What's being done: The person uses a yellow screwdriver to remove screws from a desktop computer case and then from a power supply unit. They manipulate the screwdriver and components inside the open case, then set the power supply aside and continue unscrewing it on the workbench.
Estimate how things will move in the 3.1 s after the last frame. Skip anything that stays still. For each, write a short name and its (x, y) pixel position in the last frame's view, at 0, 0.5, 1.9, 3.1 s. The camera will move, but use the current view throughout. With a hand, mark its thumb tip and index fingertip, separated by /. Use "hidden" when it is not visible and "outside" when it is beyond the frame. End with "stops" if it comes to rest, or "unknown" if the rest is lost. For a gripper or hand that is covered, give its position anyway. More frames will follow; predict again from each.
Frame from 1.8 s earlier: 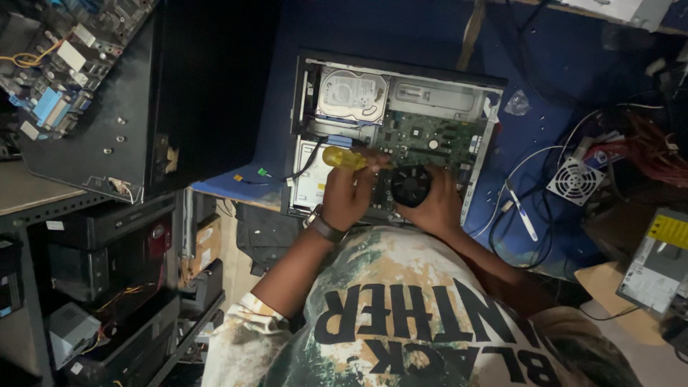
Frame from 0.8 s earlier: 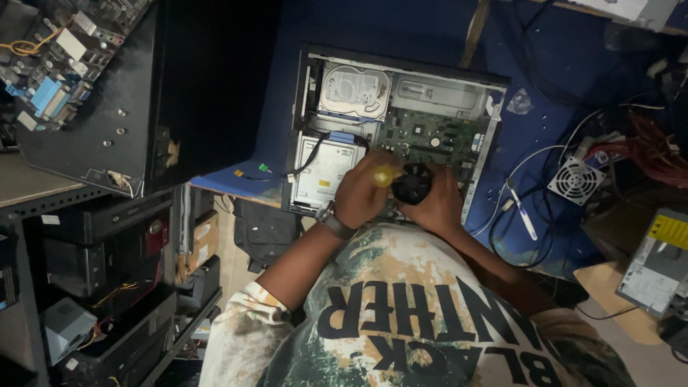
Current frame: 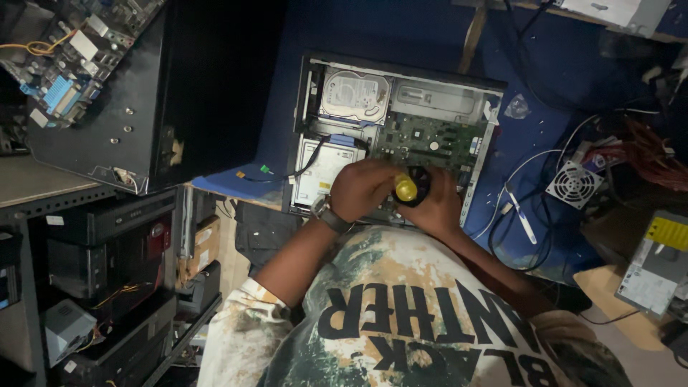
yellow screwdriver: (404, 187) (394, 180) (404, 203) (305, 202)
black CPU cooler fan: (413, 186) (412, 185) (412, 185) (428, 180)
left hand: (395, 179)/(401, 169) (395, 186)/(410, 169) (395, 193)/(407, 183) (348, 191)/(350, 183)
right hand: (400, 205)/(427, 167) (396, 201)/(426, 165) (401, 193)/(424, 166) (412, 198)/(451, 162)

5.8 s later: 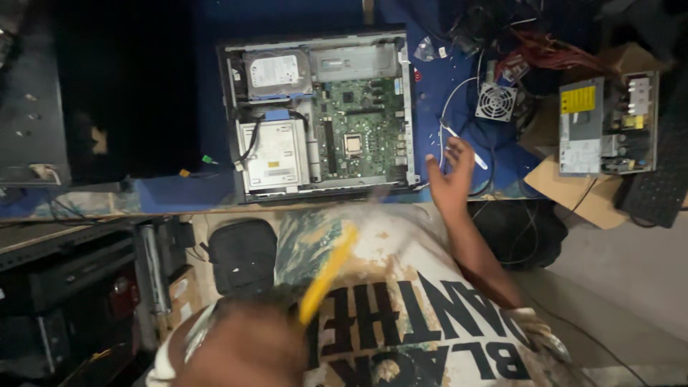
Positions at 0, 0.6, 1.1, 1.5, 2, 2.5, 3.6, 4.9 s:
yellow screwdriver: (335, 263) (374, 184) (377, 177) (376, 174) (379, 172) (381, 173) (366, 176) (359, 181)
left hand: outside (364, 186)/(370, 177) (365, 183)/(372, 170) (363, 185)/(367, 176) (367, 182)/(371, 172) (369, 183)/(372, 175) (367, 186)/(367, 174) (373, 182)/(375, 171)
right hand: (431, 155)/(452, 138) (379, 233)/(393, 182) (363, 188)/(366, 161) (365, 184)/(367, 155) (370, 180)/(372, 154) (372, 180)/(374, 155) (374, 165)/(375, 184) (346, 203)/(366, 184)

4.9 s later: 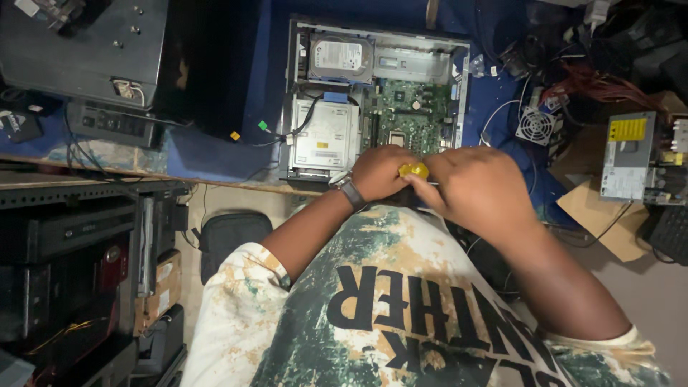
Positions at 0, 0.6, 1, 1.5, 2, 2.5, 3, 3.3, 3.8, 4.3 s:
yellow screwdriver: (412, 171) (435, 164) (409, 152) (386, 154) (375, 180) (334, 211) (319, 208) (316, 199) (357, 161) (463, 169)
small metal screw: hidden hidden hidden hidden (411, 175) (370, 109) (173, 68) (160, 77) (145, 67) (129, 57)
left hand: (415, 178)/(418, 168) (421, 175)/(417, 163) (404, 164)/(400, 156) (403, 165)/(403, 152) (398, 182)/(393, 168) (359, 203)/(351, 193) (337, 208)/(333, 198) (336, 204)/(330, 193) (357, 174)/(353, 170) (443, 176)/(446, 165)
right hand: (412, 185)/(434, 169) (471, 182)/(467, 163) (466, 200)/(469, 187) (436, 183)/(426, 179) (414, 165)/(402, 167) (372, 114)/(368, 110) (200, 68)/(193, 60) (191, 73)/(180, 63) (371, 174)/(344, 151) (465, 177)/(464, 153)

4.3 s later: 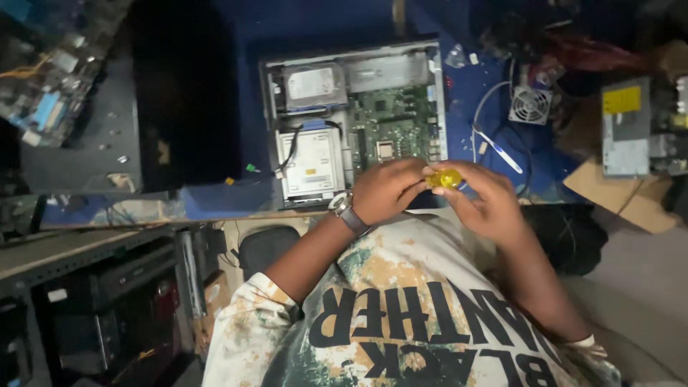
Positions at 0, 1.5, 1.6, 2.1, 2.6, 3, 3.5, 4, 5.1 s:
yellow screwdriver: (441, 180) (472, 177) (470, 177) (468, 181) (466, 180) (461, 182) (459, 188) (454, 183) (472, 173)
left hand: (426, 187)/(427, 175) (454, 180)/(451, 175) (455, 180)/(451, 176) (455, 183)/(452, 176) (452, 182)/(453, 177) (451, 186)/(454, 179) (449, 192)/(451, 182) (455, 188)/(455, 180) (448, 183)/(451, 174)
right hand: (441, 189)/(435, 166) (475, 184)/(469, 159) (475, 183)/(469, 158) (477, 188)/(469, 163) (466, 189)/(481, 167) (461, 190)/(479, 180) (475, 220)/(465, 193) (475, 231)/(470, 222) (470, 176)/(475, 155)

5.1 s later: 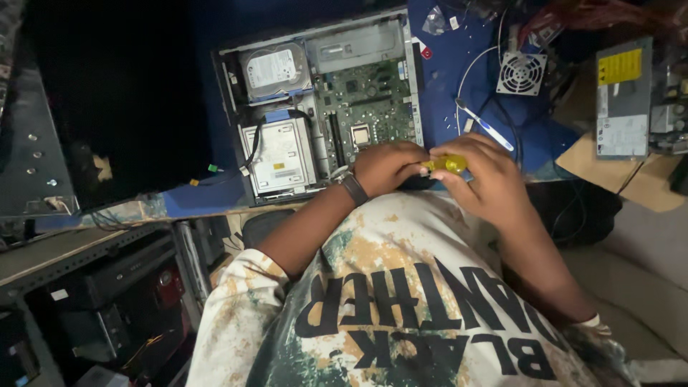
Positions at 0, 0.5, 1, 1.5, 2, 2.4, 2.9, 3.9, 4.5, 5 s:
yellow screwdriver: (443, 164) (443, 166) (444, 168) (444, 170) (440, 173) (434, 171) (432, 174) (427, 167) (385, 180) (335, 205)
left hand: (423, 173)/(427, 162) (423, 173)/(427, 165) (424, 172)/(429, 165) (425, 173)/(431, 165) (423, 174)/(424, 166) (423, 175)/(425, 166) (425, 177)/(431, 167) (420, 174)/(423, 164) (409, 183)/(409, 173) (364, 193)/(369, 183)
right hand: (434, 173)/(438, 149) (434, 178)/(440, 151) (434, 180)/(440, 154) (432, 185)/(440, 157) (428, 188)/(431, 158) (429, 190)/(431, 161) (445, 205)/(437, 189) (486, 184)/(478, 173) (470, 170)/(466, 163) (440, 164)/(435, 158)

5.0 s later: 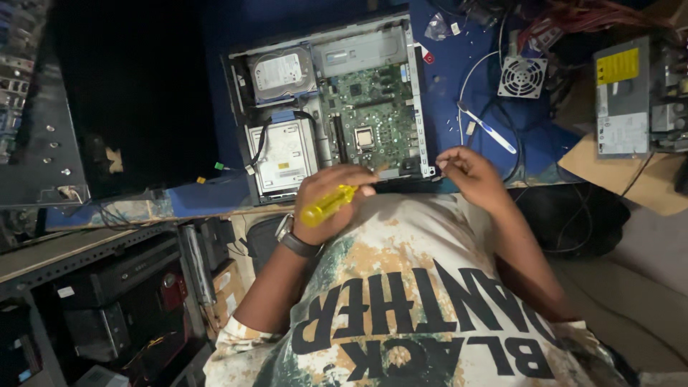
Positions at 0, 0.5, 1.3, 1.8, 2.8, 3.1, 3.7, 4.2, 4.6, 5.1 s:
yellow screwdriver: (338, 199) (338, 162) (329, 155) (337, 158) (331, 158) (334, 156) (292, 160) (338, 158) (326, 152) (333, 155)
left hand: (366, 188)/(371, 178) (356, 164)/(362, 160) (346, 152)/(354, 154) (350, 156)/(360, 159) (343, 155)/(352, 158) (347, 155)/(354, 157) (304, 155)/(314, 155) (347, 157)/(354, 158) stops
right hand: (443, 166)/(438, 160) (444, 180)/(442, 176) (448, 182)/(446, 180) (456, 175)/(453, 173) (446, 177)/(447, 175) stops

